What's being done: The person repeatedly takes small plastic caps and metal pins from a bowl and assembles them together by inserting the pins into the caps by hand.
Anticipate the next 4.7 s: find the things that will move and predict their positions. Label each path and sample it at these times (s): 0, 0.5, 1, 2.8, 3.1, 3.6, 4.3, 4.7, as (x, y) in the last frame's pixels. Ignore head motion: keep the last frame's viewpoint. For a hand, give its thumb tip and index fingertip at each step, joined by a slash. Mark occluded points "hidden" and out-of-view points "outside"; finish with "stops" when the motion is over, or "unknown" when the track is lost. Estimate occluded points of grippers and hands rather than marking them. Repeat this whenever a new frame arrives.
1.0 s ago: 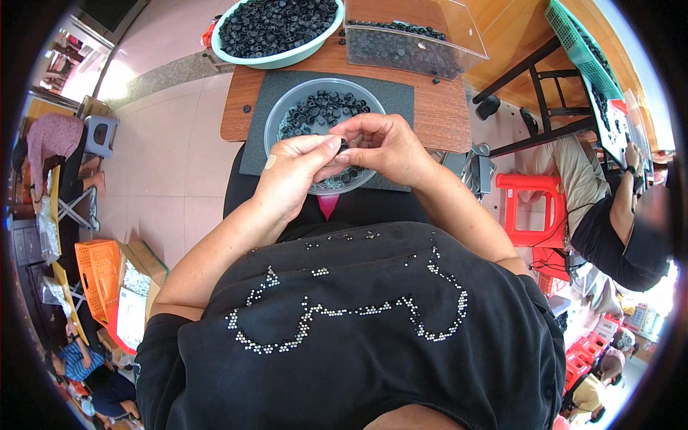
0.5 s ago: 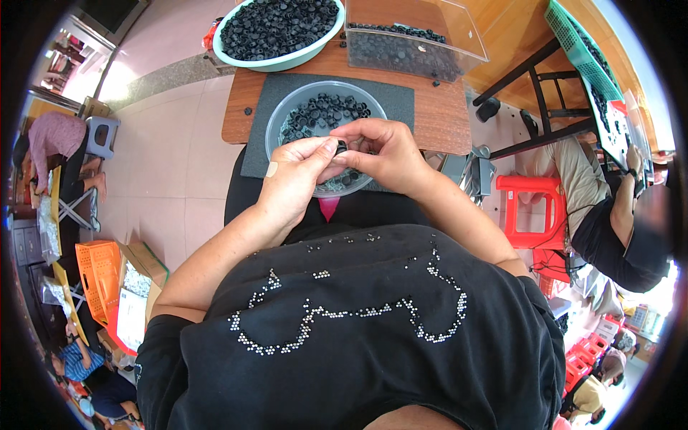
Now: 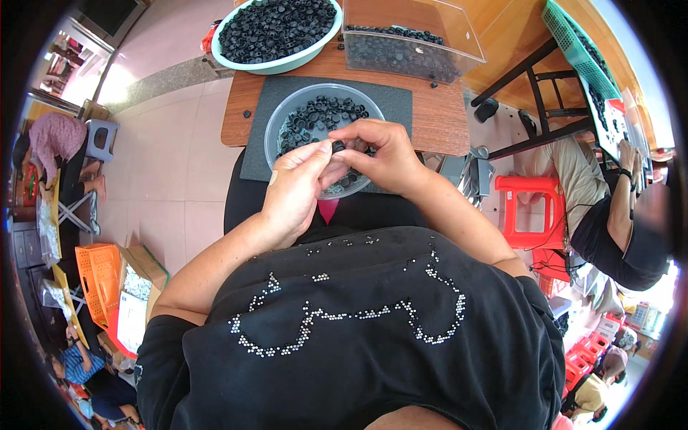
black plastic cap: (338, 146) (347, 128) hidden hidden hidden hidden hidden hidden
left hand: (327, 139)/(349, 142) (314, 139)/(320, 122) (303, 147)/(311, 136) (308, 139)/(317, 138) stops
right hand: (344, 154)/(336, 134) (354, 126)/(354, 115) (364, 143)/(363, 139) (366, 137)/(363, 133) (363, 147)/(364, 146) (353, 158)/(353, 154) (354, 139)/(351, 134) (347, 151)/(345, 149)

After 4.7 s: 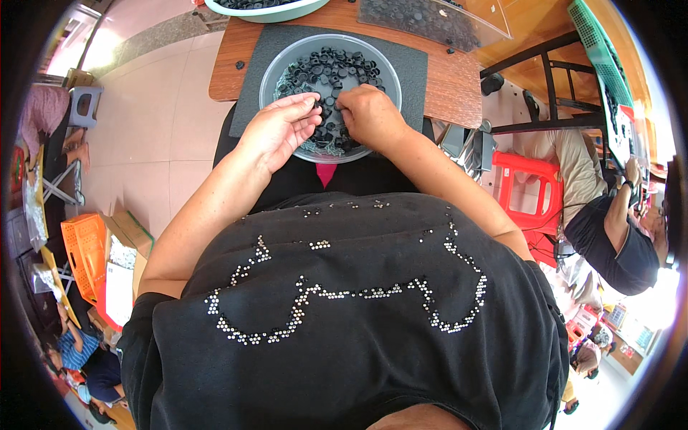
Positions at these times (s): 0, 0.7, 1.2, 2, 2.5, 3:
small black plastic cap: (317, 103) (330, 104) (334, 107) (333, 109) (383, 77) (377, 75)
left hand: (312, 97)/(319, 96) (323, 97)/(333, 97) (327, 99)/(338, 98) (329, 100)/(342, 98) (330, 102)/(331, 93) (345, 91)/(339, 87)
right hand: (350, 109)/(349, 106) (349, 97)/(343, 92) (346, 101)/(345, 101) (347, 108)/(342, 100) (391, 72)/(393, 68) (385, 79)/(382, 68)

